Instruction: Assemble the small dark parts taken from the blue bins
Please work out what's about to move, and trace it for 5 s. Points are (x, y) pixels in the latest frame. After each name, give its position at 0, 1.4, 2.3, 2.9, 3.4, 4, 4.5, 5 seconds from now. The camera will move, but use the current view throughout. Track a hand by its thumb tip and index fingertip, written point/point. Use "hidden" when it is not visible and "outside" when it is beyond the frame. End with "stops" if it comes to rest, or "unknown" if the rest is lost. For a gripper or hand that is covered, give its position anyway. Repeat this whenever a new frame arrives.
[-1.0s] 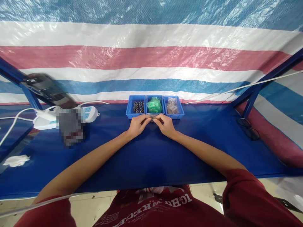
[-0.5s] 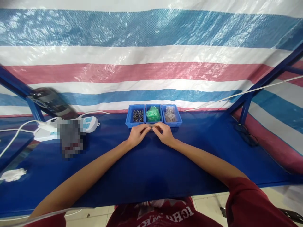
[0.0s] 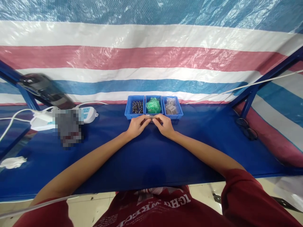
left hand: (150, 121)/(150, 119) (149, 121)/(149, 120) (146, 120)/(149, 119) (146, 120)/(146, 117) (146, 120)/(145, 115) (147, 120)/(146, 116) (147, 120)/(146, 115) (150, 121)/(151, 119)

